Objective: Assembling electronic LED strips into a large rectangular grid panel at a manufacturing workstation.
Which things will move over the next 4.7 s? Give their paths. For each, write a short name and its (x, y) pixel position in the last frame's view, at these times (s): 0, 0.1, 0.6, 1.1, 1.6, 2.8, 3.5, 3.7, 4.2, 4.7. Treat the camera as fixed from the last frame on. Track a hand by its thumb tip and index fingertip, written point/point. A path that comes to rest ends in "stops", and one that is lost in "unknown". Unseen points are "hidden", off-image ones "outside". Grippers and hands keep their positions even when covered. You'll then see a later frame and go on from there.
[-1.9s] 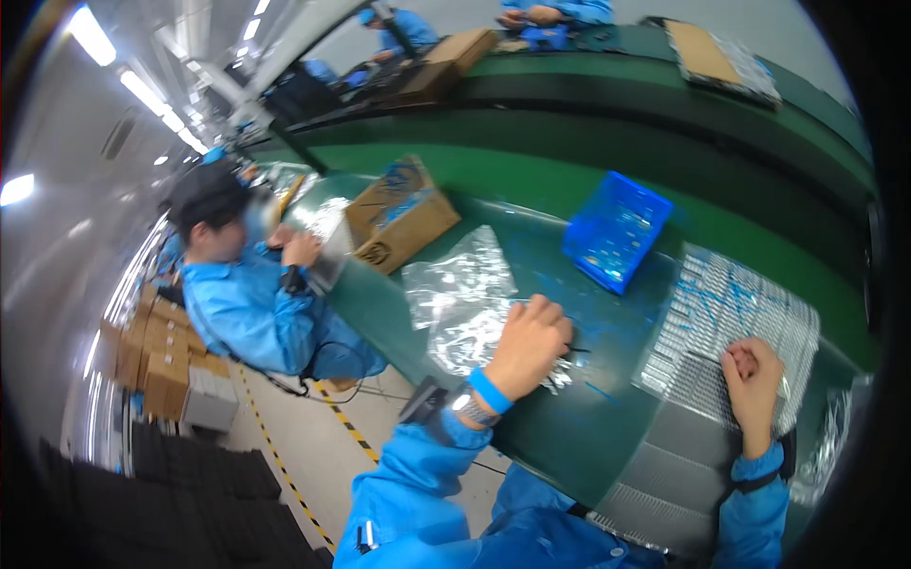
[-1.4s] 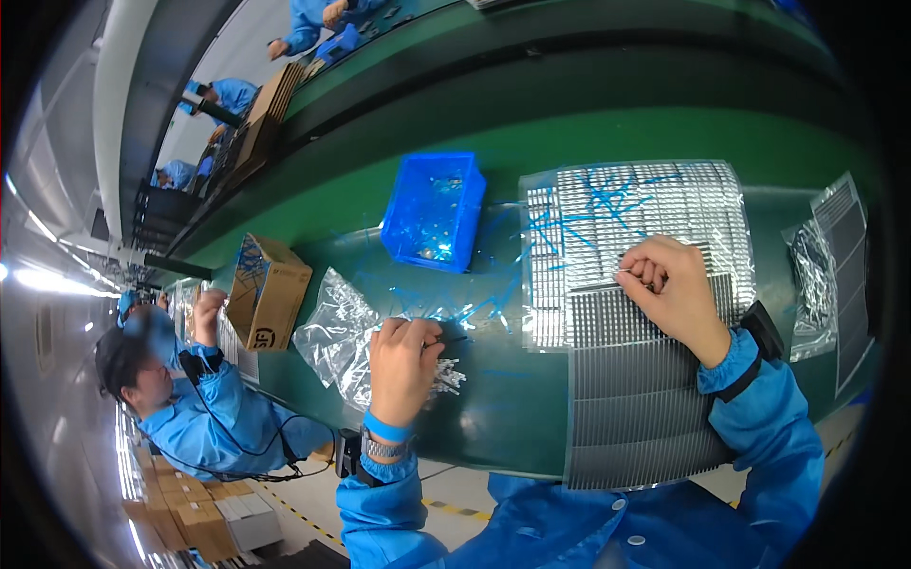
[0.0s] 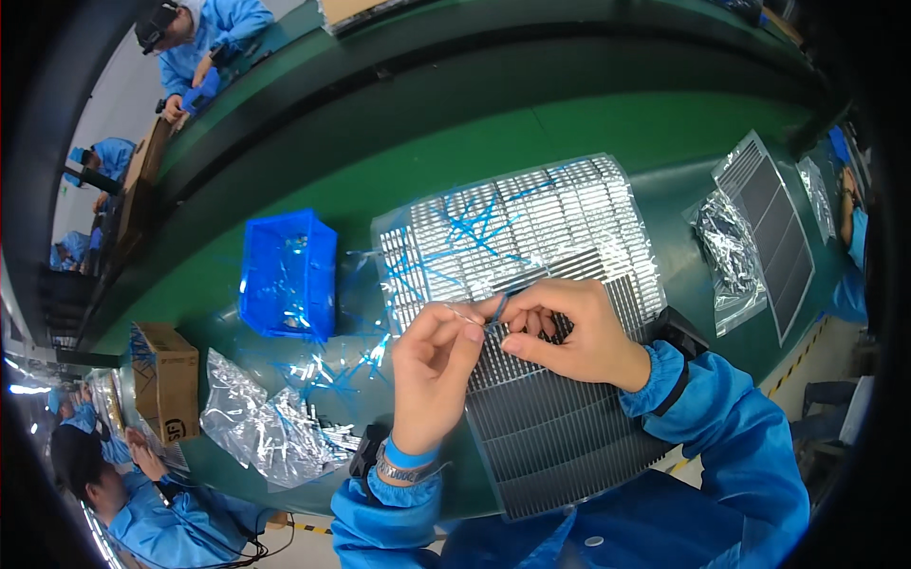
thin white LED strip: (467, 317) (477, 327) (480, 354) (485, 345) (505, 369) (510, 352) (482, 330) (489, 336) (495, 344) (495, 344)
thin blue backing film strip: (500, 307) (505, 326) (509, 330) (518, 324) (526, 326) hidden hidden hidden hidden hidden
left hand: (482, 328)/(480, 321) (491, 338)/(488, 329) (491, 341)/(482, 314) (492, 343)/(485, 340) (504, 369)/(503, 363) (498, 364)/(492, 367) (419, 367)/(414, 346) (441, 381)/(441, 343) (444, 391)/(445, 351) (445, 393)/(446, 351)
right hand: (504, 347)/(507, 322) (505, 354)/(509, 333) (514, 345)/(515, 337) (517, 341)/(516, 332) (524, 356)/(522, 349) (529, 348)/(524, 329) (516, 328)/(516, 317) (520, 332)/(520, 321) stops

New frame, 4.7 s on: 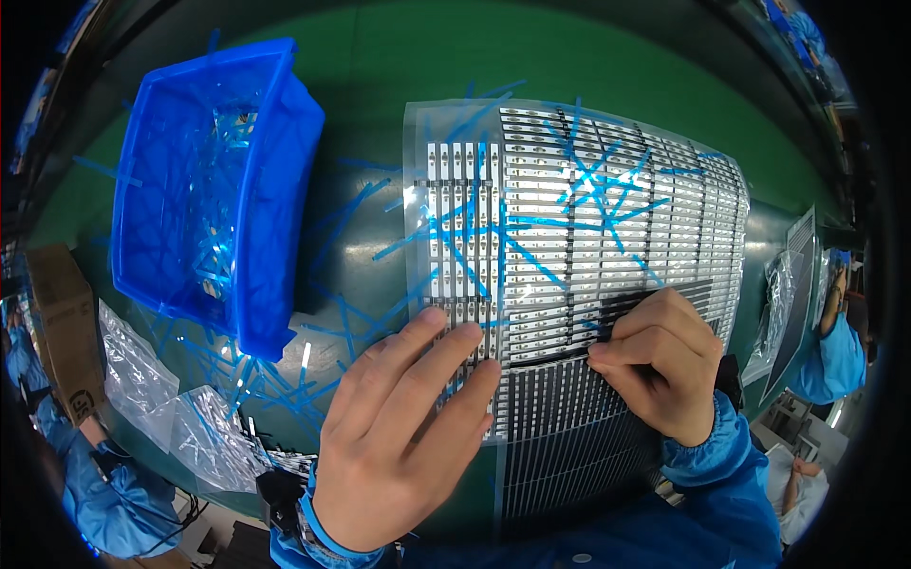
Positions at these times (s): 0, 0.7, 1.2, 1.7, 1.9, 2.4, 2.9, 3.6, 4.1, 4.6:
left hand: (465, 423)/(489, 375) (466, 425)/(487, 377) (469, 425)/(490, 377) (470, 426)/(491, 376) (468, 425)/(495, 375) (459, 423)/(508, 373) (473, 434)/(518, 375) (522, 439)/(526, 372) (509, 435)/(522, 366) (494, 460)/(511, 416)
right hand: (587, 362)/(604, 354) (588, 364)/(602, 349) (588, 364)/(603, 349) (587, 366)/(599, 349) (587, 366)/(597, 349) (587, 368)/(594, 347) (585, 371)/(592, 348) (593, 359)/(597, 341) (587, 349)/(604, 305) (591, 320)/(613, 284)

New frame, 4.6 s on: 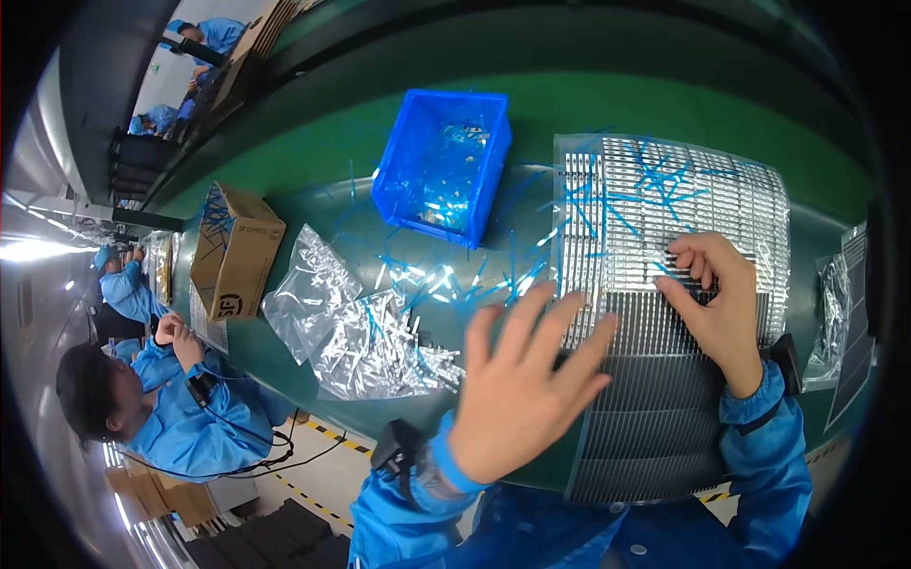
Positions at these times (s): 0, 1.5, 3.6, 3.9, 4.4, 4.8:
thin white LED strip: hidden (475, 307) (646, 319) (653, 324) (662, 341) (676, 320)
left hand: (586, 382)/(603, 327) (463, 328)/(468, 300) (659, 325)/(657, 318) (662, 336)/(663, 327) (652, 347)/(655, 344) (647, 332)/(649, 329)
right hand: (667, 285)/(678, 252) (663, 289)/(666, 263) (677, 327)/(675, 317) (681, 330)/(679, 326) (667, 333)/(665, 329) (694, 326)/(696, 294)

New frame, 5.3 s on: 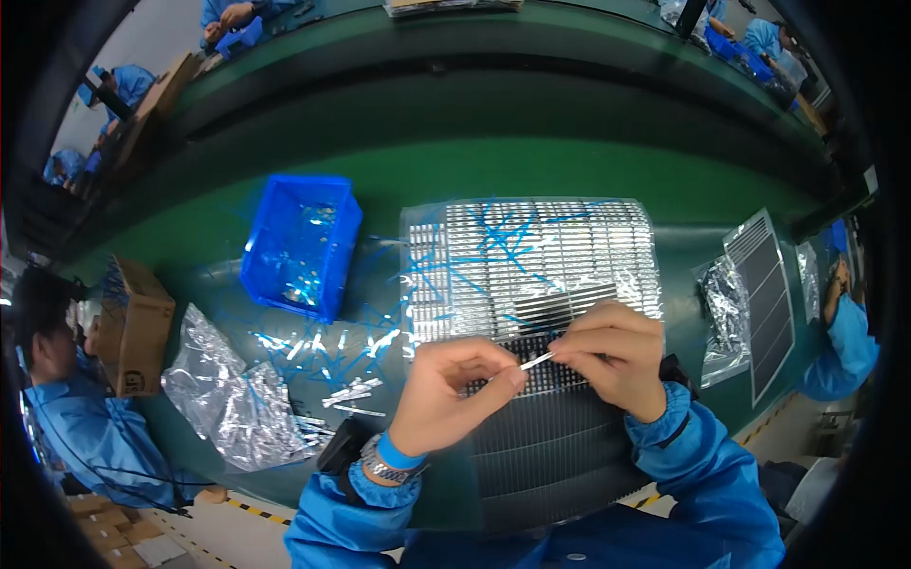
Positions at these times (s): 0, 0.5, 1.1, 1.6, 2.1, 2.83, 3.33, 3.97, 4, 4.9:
thin white LED strip: (535, 361) (565, 299) (557, 300) (548, 311) stops
left hand: (517, 375)/(519, 376) (278, 323)/(255, 270) (508, 366)/(512, 323) (505, 371)/(508, 340) (504, 379)/(517, 336) (500, 378)/(513, 337) (501, 380)/(514, 338) (518, 389)/(521, 332) (519, 390)/(522, 332) (528, 389)/(519, 328)
right hand: (556, 359)/(558, 345) (589, 301)/(592, 288) (592, 297)/(587, 283) (578, 310)/(578, 296) (582, 319)/(583, 299) (584, 321)/(582, 299) (583, 320)/(582, 300) (581, 320)/(580, 299) (580, 321)/(579, 299) (574, 316)/(573, 301)

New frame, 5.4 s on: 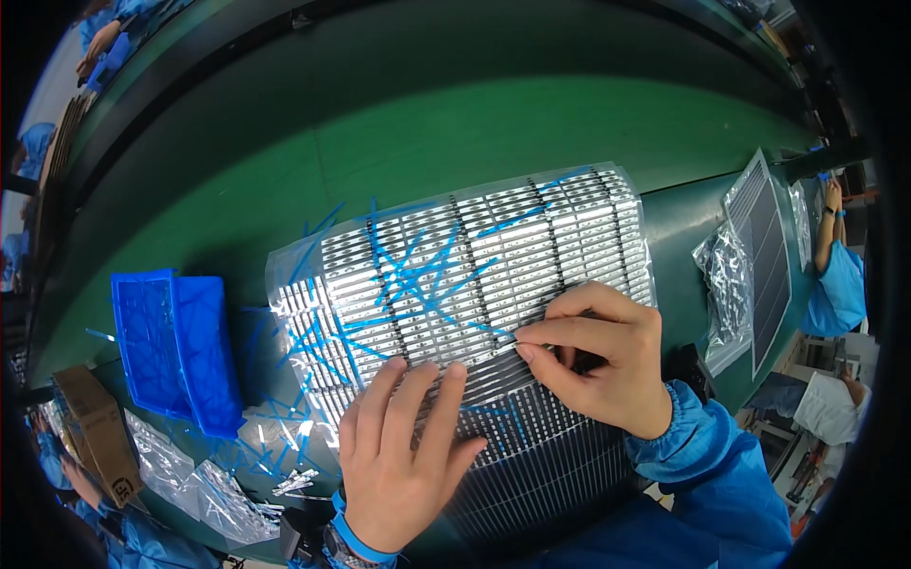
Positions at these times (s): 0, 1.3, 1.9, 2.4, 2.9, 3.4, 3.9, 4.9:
left hand: (483, 446)/(457, 374) (476, 445)/(458, 374) (474, 431)/(462, 366) (471, 428)/(462, 364) stops
right hand: (529, 349)/(524, 332) (541, 342)/(528, 326) (534, 337)/(535, 323) (551, 344)/(533, 321) (545, 340)/(529, 318) (548, 337)/(529, 316) (548, 333)/(527, 314) (544, 329)/(526, 310)

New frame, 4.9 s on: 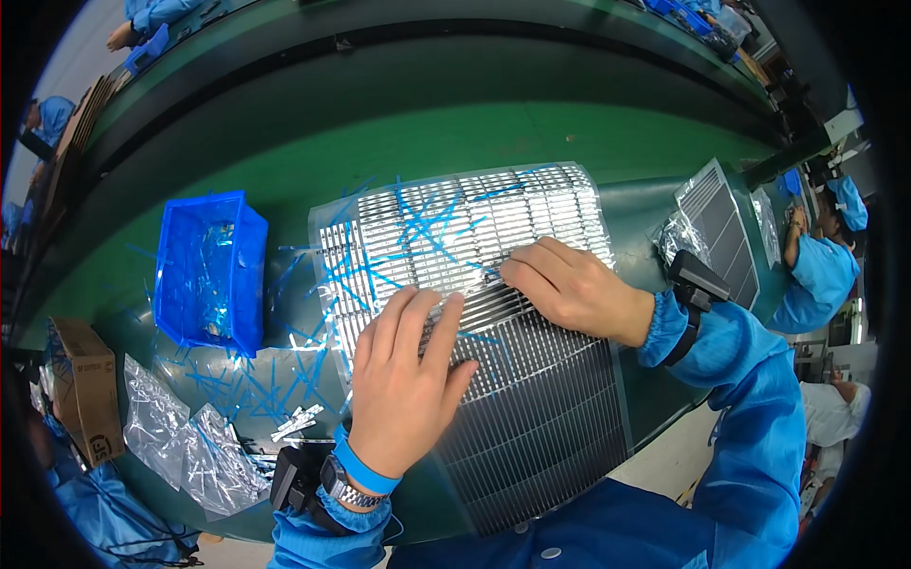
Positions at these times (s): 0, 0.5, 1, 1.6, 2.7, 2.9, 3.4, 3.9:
thin white LED strip: (483, 287) (483, 287) (487, 286) (485, 288) (490, 302) stops
right hand: (526, 288)/(510, 267) (526, 285)/(512, 267) (518, 281)/(519, 265) (513, 282)/(513, 268) (516, 303)/(516, 284) stops

